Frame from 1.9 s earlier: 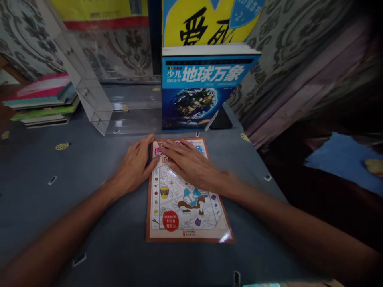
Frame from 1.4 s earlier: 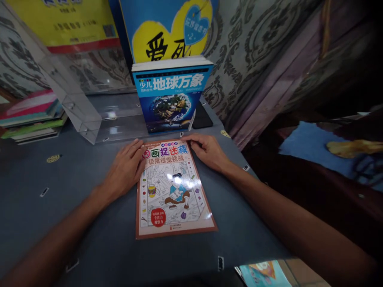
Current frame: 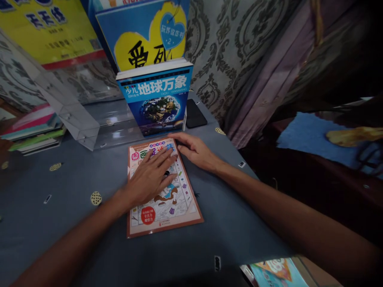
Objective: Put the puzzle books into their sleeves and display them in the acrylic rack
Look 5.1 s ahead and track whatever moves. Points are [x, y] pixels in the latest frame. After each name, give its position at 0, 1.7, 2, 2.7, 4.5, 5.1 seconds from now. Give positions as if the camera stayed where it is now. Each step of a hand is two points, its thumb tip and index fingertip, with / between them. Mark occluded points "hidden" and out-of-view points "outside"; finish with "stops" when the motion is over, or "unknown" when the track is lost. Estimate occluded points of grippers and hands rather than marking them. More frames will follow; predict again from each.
left hand: [177, 174]/[177, 156] [185, 210]/[199, 199] [184, 218]/[203, 213] [183, 214]/[197, 205] [143, 245]/[168, 236] [198, 224]/[201, 198]

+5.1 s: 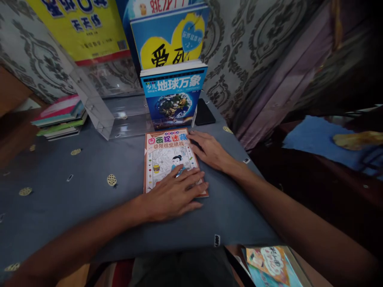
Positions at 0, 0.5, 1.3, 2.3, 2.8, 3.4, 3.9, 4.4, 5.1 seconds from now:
orange-bordered picture puzzle book in a clear sleeve: [173, 163] [173, 163] [172, 163] [167, 152] [170, 139] [169, 186] stops
left hand: [202, 207]/[206, 186] [198, 204]/[203, 186] [152, 149]/[151, 140] [131, 126]/[136, 123] [129, 151]/[141, 141] [147, 219]/[170, 208] [149, 219]/[171, 209] [144, 247]/[173, 206] [161, 168]/[164, 157]
right hand: [189, 144]/[183, 136] [189, 146]/[182, 139] [187, 148]/[181, 143] [190, 140]/[183, 139] [197, 147]/[187, 142] [193, 179]/[180, 179] [147, 170]/[138, 162] [170, 169]/[170, 151] [186, 153]/[181, 143]

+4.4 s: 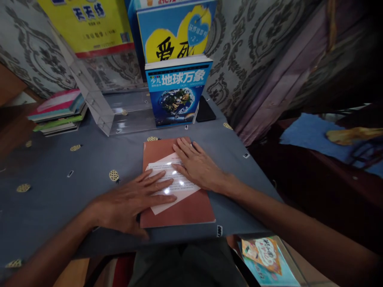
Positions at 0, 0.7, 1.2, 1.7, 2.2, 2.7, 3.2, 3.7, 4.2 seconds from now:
orange-bordered picture puzzle book in a clear sleeve: [175, 181] [176, 181] [177, 183] [179, 180] [177, 171] [179, 172] [178, 173] [178, 173] [171, 176]
left hand: [150, 239]/[177, 200] [165, 163]/[167, 152] [166, 164]/[162, 141] [170, 147]/[161, 144] [169, 140]/[166, 136] [183, 150]/[191, 141] [182, 154]/[190, 150] [183, 168]/[195, 162] [193, 147]/[185, 148]
right hand: [173, 164]/[172, 146] [189, 149]/[183, 139] [193, 146]/[186, 131] [192, 141]/[191, 125] [197, 134]/[195, 122] [197, 135]/[195, 123] [195, 133]/[193, 129] [196, 134]/[195, 129] [198, 134]/[194, 129]

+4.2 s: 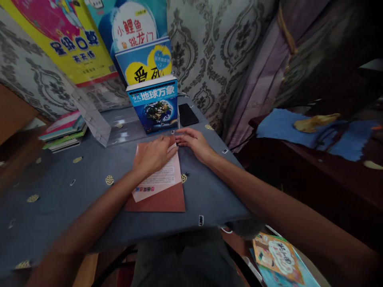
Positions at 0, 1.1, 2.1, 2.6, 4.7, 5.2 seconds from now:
orange-bordered picture puzzle book in a clear sleeve: [157, 175] [156, 175] [156, 173] [158, 164] [154, 165] [159, 167]
left hand: [175, 148]/[170, 150] [173, 145]/[169, 150] [177, 208]/[179, 192] [183, 187]/[180, 181] [146, 174]/[163, 162] [150, 166]/[153, 152]
right hand: [179, 137]/[175, 133] [178, 138]/[174, 133] [174, 147]/[169, 141] [177, 146]/[167, 139] [187, 184]/[178, 186] [157, 151]/[158, 140]

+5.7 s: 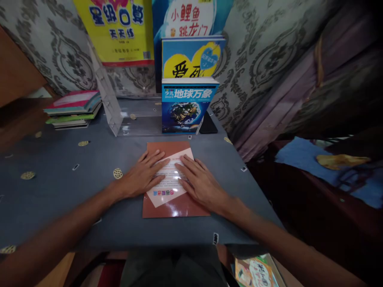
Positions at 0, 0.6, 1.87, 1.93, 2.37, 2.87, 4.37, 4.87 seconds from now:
orange-bordered picture puzzle book in a clear sleeve: [174, 178] [176, 220] [183, 138] [183, 138] [169, 136] [171, 139] outside [106, 12]
left hand: [163, 177]/[169, 161] [164, 220]/[173, 193] [145, 135]/[159, 135] [145, 133]/[159, 135] [133, 126]/[148, 127] [134, 133]/[152, 135] [63, 7]/[65, 8] unknown
right hand: [179, 178]/[174, 166] [199, 277]/[184, 230] [202, 134]/[196, 135] [199, 137]/[194, 135] [180, 140]/[178, 137] [183, 147]/[186, 140] [119, 10]/[121, 6] [137, 36]/[131, 17]

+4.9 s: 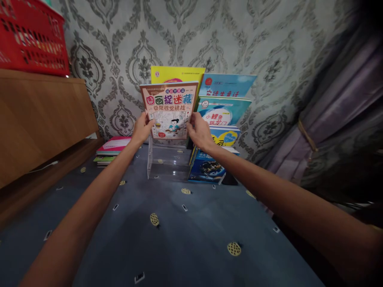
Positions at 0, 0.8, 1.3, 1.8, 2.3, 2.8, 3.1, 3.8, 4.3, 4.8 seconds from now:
orange-bordered picture puzzle book in a clear sleeve: [170, 110] [172, 123] stops
right hand: [187, 124]/[185, 115] [196, 125]/[188, 116] [206, 82]/[201, 75] [203, 82]/[199, 75] [205, 80]/[202, 72] [203, 78]/[200, 68] [207, 80]/[199, 70] [207, 82]/[201, 72] [206, 75]/[200, 75] [207, 75]/[199, 72]

